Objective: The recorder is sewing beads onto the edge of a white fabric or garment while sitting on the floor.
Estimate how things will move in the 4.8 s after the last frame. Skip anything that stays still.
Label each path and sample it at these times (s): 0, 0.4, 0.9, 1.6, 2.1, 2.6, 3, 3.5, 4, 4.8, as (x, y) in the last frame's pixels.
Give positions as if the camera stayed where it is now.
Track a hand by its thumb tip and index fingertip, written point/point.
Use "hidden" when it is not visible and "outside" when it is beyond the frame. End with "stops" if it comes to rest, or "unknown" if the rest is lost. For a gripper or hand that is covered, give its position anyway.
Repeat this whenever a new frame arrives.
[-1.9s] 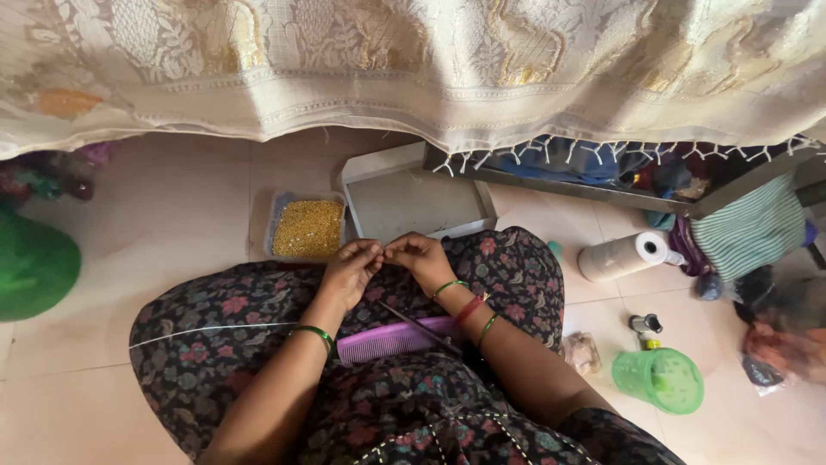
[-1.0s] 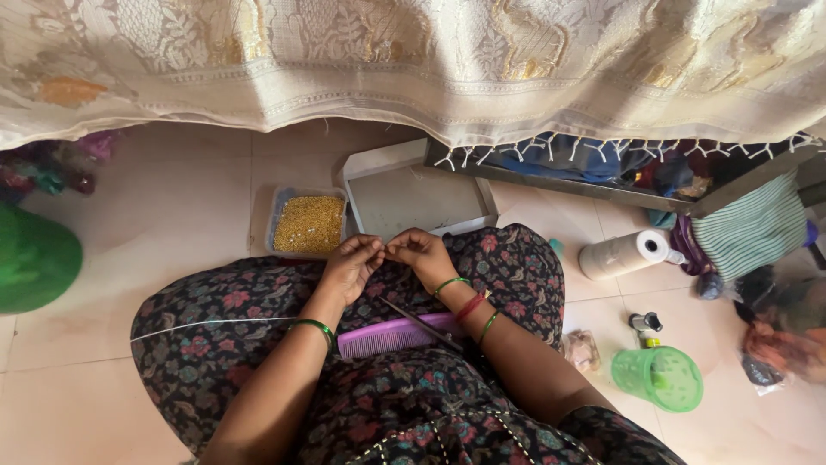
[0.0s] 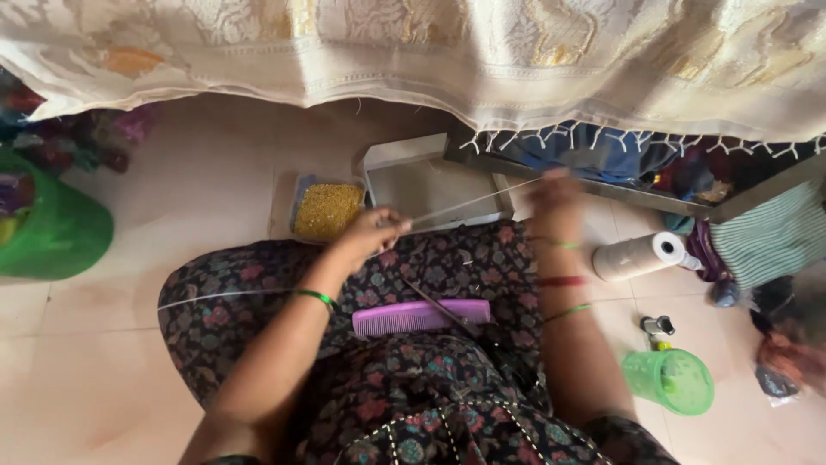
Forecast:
white thread: (445, 211) (459, 161) (421, 199) (433, 210) (505, 183) (526, 196) (527, 194) (526, 193) (506, 228) (454, 217)
cream and gold fringed fabric: (445, 58) (448, 49) (449, 42) (458, 43) (468, 50) (470, 58) (463, 60) (468, 56) (460, 58) (482, 43)
left hand: (407, 228)/(403, 228) (451, 116)/(449, 117) (456, 126)/(457, 127) (460, 134)/(455, 132) (444, 117)/(452, 131) (451, 126)/(459, 123) (445, 130)/(453, 131) (447, 130)/(452, 134) (422, 127)/(426, 130) (432, 134)/(431, 136)
right hand: (548, 185)/(545, 186) (604, 149)/(609, 131) (475, 142)/(480, 128) (470, 136)/(472, 124) (542, 259)/(545, 252) (610, 322)/(611, 324) (611, 336)/(618, 320) (603, 349)/(609, 356) (598, 302)/(603, 279) (453, 130)/(448, 122)

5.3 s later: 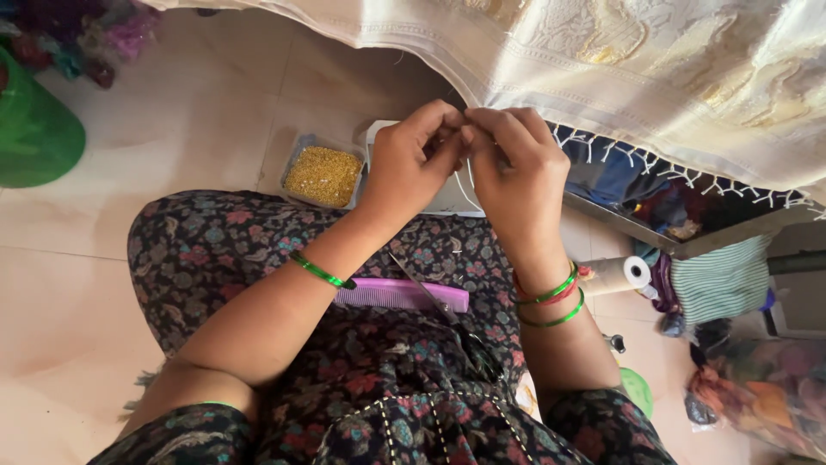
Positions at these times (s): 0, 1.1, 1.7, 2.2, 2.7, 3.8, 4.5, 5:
white thread: (466, 196) (465, 182) (631, 253) (624, 272) (625, 288) (472, 161) (505, 182) (484, 240)
cream and gold fringed fabric: (523, 54) (531, 63) (532, 67) (531, 71) (536, 74) (525, 65) (509, 60) (500, 45)
left hand: (466, 131)/(463, 132) (454, 130)/(461, 114) (450, 121)/(454, 119) (467, 133)/(466, 129) (467, 133)/(465, 127) (463, 150)/(462, 145) (448, 145)/(457, 142) (462, 149)/(464, 149)
right hand: (482, 130)/(473, 109) (496, 150)/(497, 139) (807, 379)/(813, 371) unknown

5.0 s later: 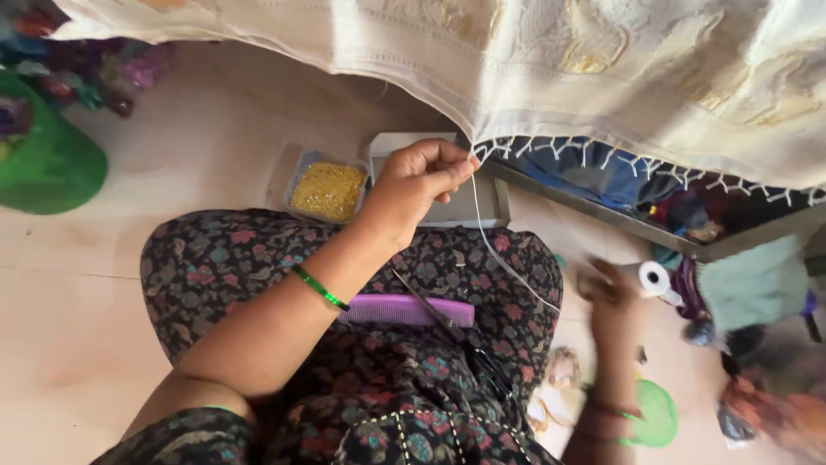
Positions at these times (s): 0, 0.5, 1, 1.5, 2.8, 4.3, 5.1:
white thread: (496, 254) (447, 237) (462, 253) (471, 215) (497, 249) (472, 220) (476, 198)
cream and gold fringed fabric: (503, 67) (505, 79) (504, 84) (501, 83) (503, 81) (519, 98) (526, 93)
left hand: (469, 167)/(472, 167) (463, 166)/(466, 163) (460, 174)/(466, 180) (472, 173)/(477, 158) (480, 175)/(470, 163) (483, 191)/(484, 181) (474, 173)/(467, 165)
right hand: (596, 284)/(598, 266) (453, 287)/(436, 272) (477, 175)/(473, 163) (503, 173)/(494, 164) (498, 163)/(494, 153) (496, 196)/(502, 197) (491, 162)/(491, 156)

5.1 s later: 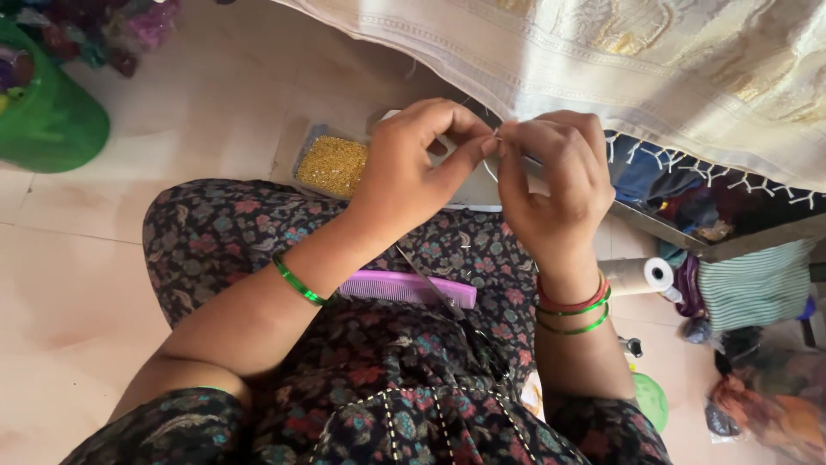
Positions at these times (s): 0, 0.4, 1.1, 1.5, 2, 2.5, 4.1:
white thread: (492, 172) (526, 231) (490, 192) (504, 219) (516, 217) (483, 200) (320, 232)
black-handled scissors: (458, 311) (458, 311) (458, 311) (458, 311) (470, 316) (534, 251) (448, 279)
cream and gold fringed fabric: (555, 57) (554, 60) (554, 65) (548, 57) (579, 65) (573, 62) (541, 75)
left hand: (490, 145)/(484, 136) (492, 151)/(484, 140) (476, 134)/(467, 135) (481, 109)/(479, 103) (479, 116)/(471, 114) (462, 127)/(452, 129) unknown
right hand: (510, 134)/(513, 125) (515, 148)/(515, 135) (523, 145)/(519, 146) (463, 306)/(460, 301) (493, 364)/(488, 338) (514, 313)/(527, 304) (503, 242)/(502, 242)

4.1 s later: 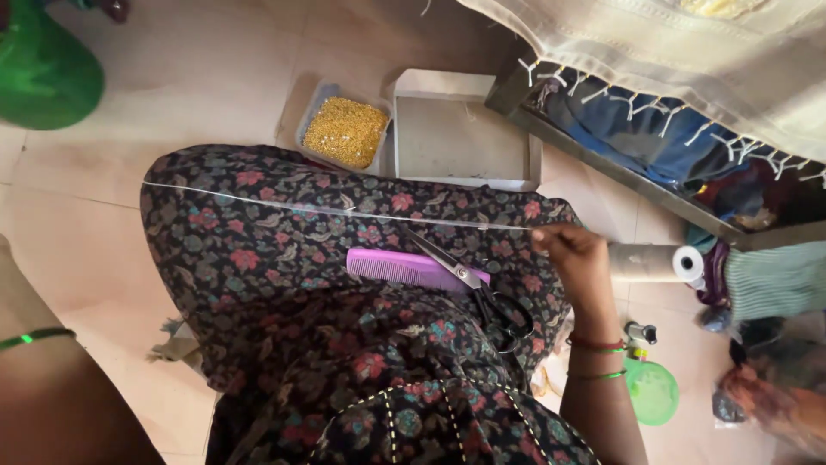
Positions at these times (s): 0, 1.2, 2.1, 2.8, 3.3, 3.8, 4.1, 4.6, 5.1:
white thread: (336, 212) (408, 194) (344, 221) (379, 197) (386, 192) (397, 208) (387, 203) stops
right hand: (532, 236)/(530, 235) (575, 215)/(577, 212) (604, 226)/(630, 196) (545, 251)/(548, 230) (533, 238)/(546, 217) (528, 235)/(536, 215) (525, 235)/(532, 216) stops

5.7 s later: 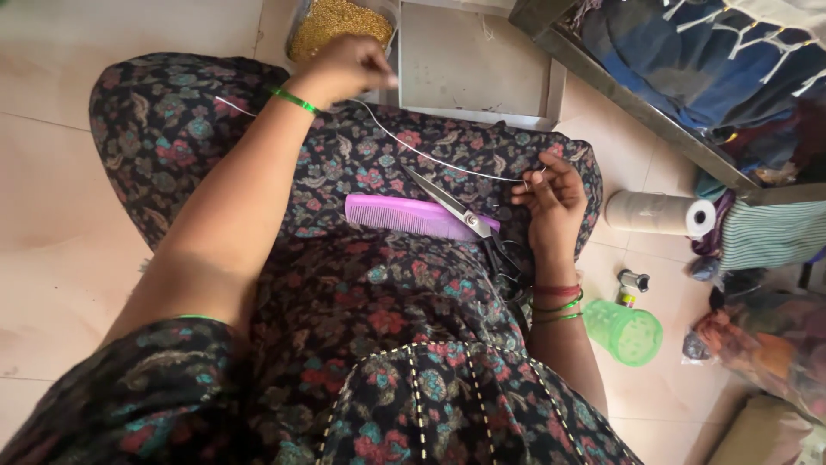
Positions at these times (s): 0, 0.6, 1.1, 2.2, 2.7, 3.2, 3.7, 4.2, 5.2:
white thread: (382, 127) (378, 119) (381, 119) (371, 99) (369, 98) (368, 97) (377, 95) (625, 157) (625, 64)
cream and gold fringed fabric: (781, 15) (781, 15) (781, 15) (781, 15) (781, 15) (781, 15) (781, 15) (781, 15) outside
left hand: (389, 81)/(378, 74) (210, 21)/(186, 13) unknown
right hand: (537, 173)/(543, 156) (531, 173)/(536, 158) (529, 164)/(546, 141) (469, 179)/(472, 174) (467, 179)/(471, 177) (461, 183)/(466, 163) (499, 174)/(499, 176) (789, 248)/(787, 242) (685, 32)/(713, 14)

